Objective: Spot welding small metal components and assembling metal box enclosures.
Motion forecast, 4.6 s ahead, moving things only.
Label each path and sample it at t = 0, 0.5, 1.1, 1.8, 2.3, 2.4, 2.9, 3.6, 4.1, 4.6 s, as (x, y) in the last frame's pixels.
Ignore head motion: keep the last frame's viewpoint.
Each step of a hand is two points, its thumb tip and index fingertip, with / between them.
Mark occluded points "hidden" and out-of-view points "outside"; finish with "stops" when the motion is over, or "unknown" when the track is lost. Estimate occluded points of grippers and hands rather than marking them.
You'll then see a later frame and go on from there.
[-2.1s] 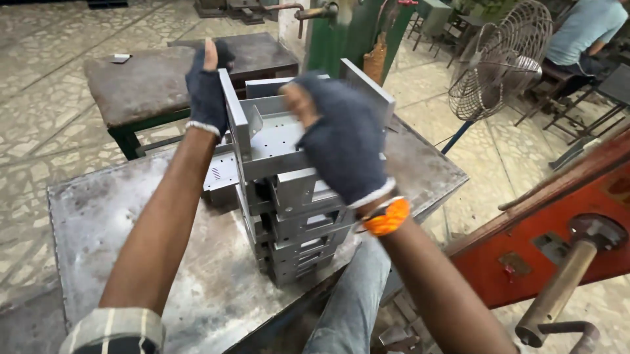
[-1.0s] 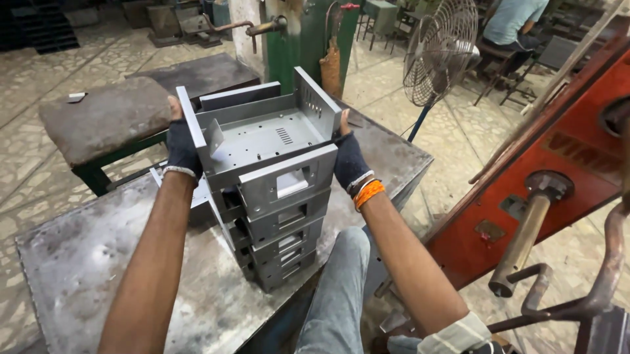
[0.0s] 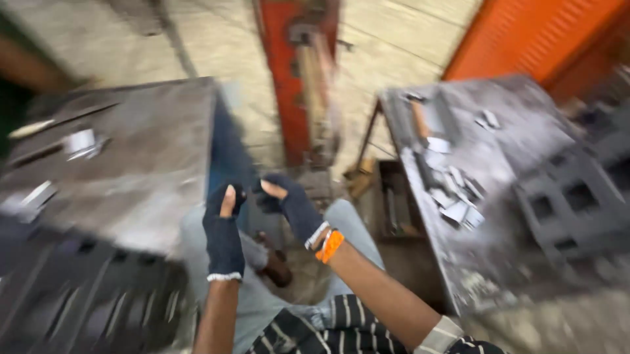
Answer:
pile of small metal brackets: (455, 197) (455, 197) (455, 197) (455, 197) (455, 195) (451, 191) (461, 213) (459, 214) (459, 215) (468, 223)
left hand: (228, 192)/(235, 186) (372, 200)/(376, 200) (431, 186)/(430, 199) (449, 186)/(448, 198) (449, 191)/(448, 203) (442, 192)/(439, 205) (442, 200)/(443, 211) (450, 205)/(451, 216) (433, 205)/(434, 214) (411, 200)/(411, 212)
right hand: (269, 183)/(261, 182) (517, 168)/(509, 163) outside outside (460, 205)/(478, 184) (447, 200)/(467, 178) (461, 217)/(474, 197) (458, 202)/(472, 186) (453, 203)/(463, 186) (428, 155)/(431, 128)

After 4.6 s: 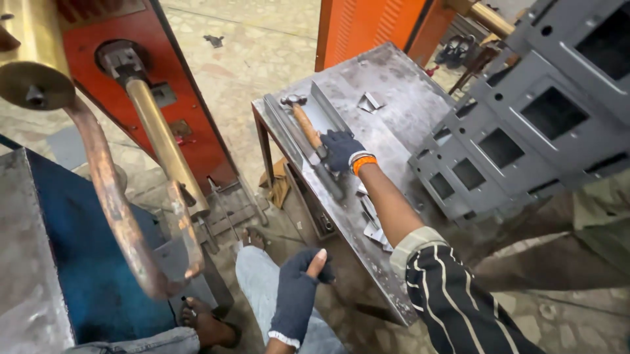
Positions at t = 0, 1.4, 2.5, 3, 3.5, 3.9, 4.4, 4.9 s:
few flat metal brackets: (336, 162) (363, 184) (363, 184) (363, 184) (363, 184) (363, 184) (363, 184) hidden
small bunch of metal brackets: (369, 102) (368, 117) (381, 176) (381, 176) (381, 176) (381, 176) (381, 176) hidden
gray metal enclosure with window: hidden hidden hidden hidden (425, 158) (274, 333) (209, 252) (220, 229)
right hand: (330, 165)/(322, 135) (364, 122)/(362, 111) outside unknown

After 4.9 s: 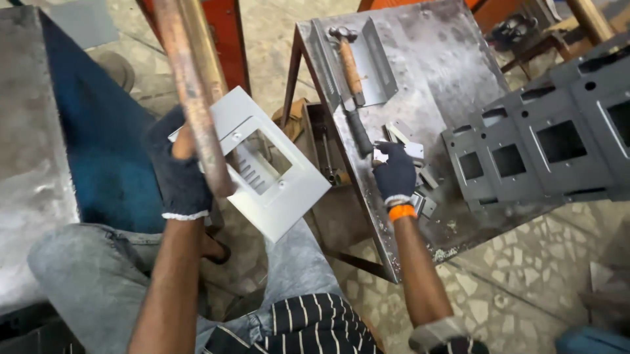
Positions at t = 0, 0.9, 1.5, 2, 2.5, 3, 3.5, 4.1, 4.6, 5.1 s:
gray metal enclosure with window: (256, 164) (259, 170) (262, 172) (257, 177) (266, 180) (268, 185) (266, 185) (265, 181) (265, 182) (264, 176)
small metal angle bracket: (380, 155) (263, 164) (261, 166) (266, 182) (249, 180) (247, 180) (247, 180) (249, 180) (251, 182) (258, 181)
left hand: (209, 123)/(217, 119) (194, 127)/(209, 125) (194, 125)/(206, 132) (185, 113)/(191, 135) (204, 139)/(214, 136) (222, 162)/(222, 153) (206, 142)/(214, 145) (200, 139)/(213, 147) (205, 141)/(212, 147) (177, 151)/(189, 157)
right hand: (375, 160)/(379, 148) (287, 169)/(286, 175) (275, 184)/(275, 179) (276, 177)/(270, 176) (251, 194)/(234, 174) (250, 196)/(245, 187) (247, 198)/(242, 184) (250, 197)/(243, 194) (251, 197)/(249, 195) (320, 158)/(289, 160)

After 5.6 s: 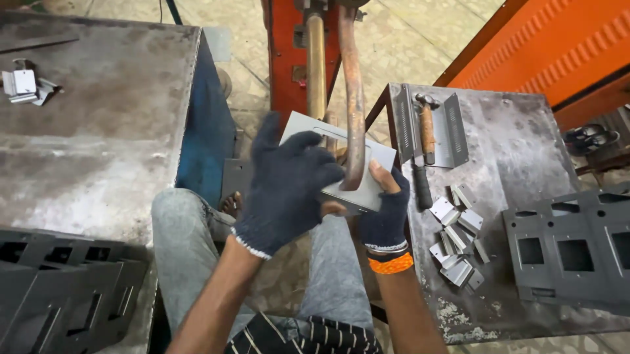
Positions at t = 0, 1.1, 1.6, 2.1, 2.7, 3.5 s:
gray metal enclosure with window: (340, 162) (347, 165) (349, 165) (389, 221) outside (4, 344)
left hand: (352, 206)/(343, 167) (334, 202)/(326, 171) (338, 199)/(332, 171) (305, 213)/(288, 169) outside outside
right hand: (378, 163)/(354, 157) (385, 165)/(370, 162) (388, 166)/(367, 160) (443, 223)/(429, 211) (200, 306)/(220, 305) (84, 306)/(78, 298)

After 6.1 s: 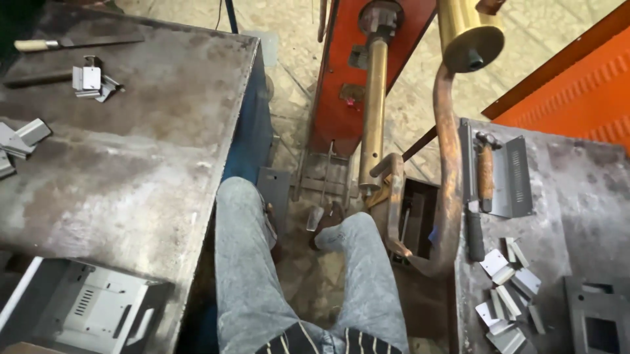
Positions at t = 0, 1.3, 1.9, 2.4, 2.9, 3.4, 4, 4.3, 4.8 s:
gray metal enclosure with window: hidden hidden hidden outside outside (423, 254) (443, 260) (423, 245) (395, 237)

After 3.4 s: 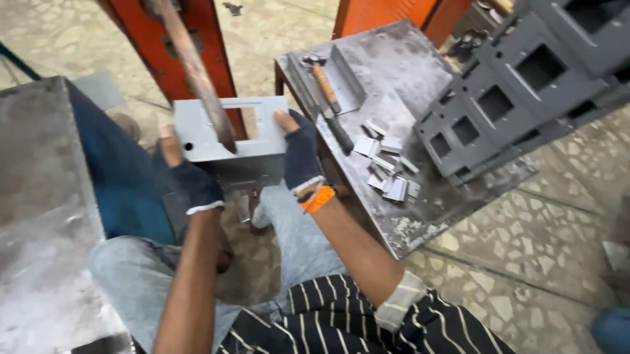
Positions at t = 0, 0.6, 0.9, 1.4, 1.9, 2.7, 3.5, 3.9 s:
gray metal enclosure with window: (234, 138) (243, 131) (262, 144) (246, 154) (257, 146) (262, 138) (263, 146) (269, 150)
small metal angle bracket: (366, 146) (366, 146) (366, 146) (364, 139) (375, 128) (305, 131) (265, 162) (261, 163)
left hand: (162, 135)/(183, 128) (186, 122)/(199, 133) (218, 111)/(220, 123) (204, 122)/(209, 127) (211, 114)/(217, 117) (208, 109)/(213, 122) (216, 106)/(222, 118) (228, 122)/(230, 128)
right hand: (277, 114)/(266, 115) (285, 119)/(273, 114) (304, 169)/(294, 162) (367, 135)/(371, 125) (374, 125)/(375, 125) (305, 129)/(297, 132) (259, 153)/(247, 152) (256, 152)/(245, 138)

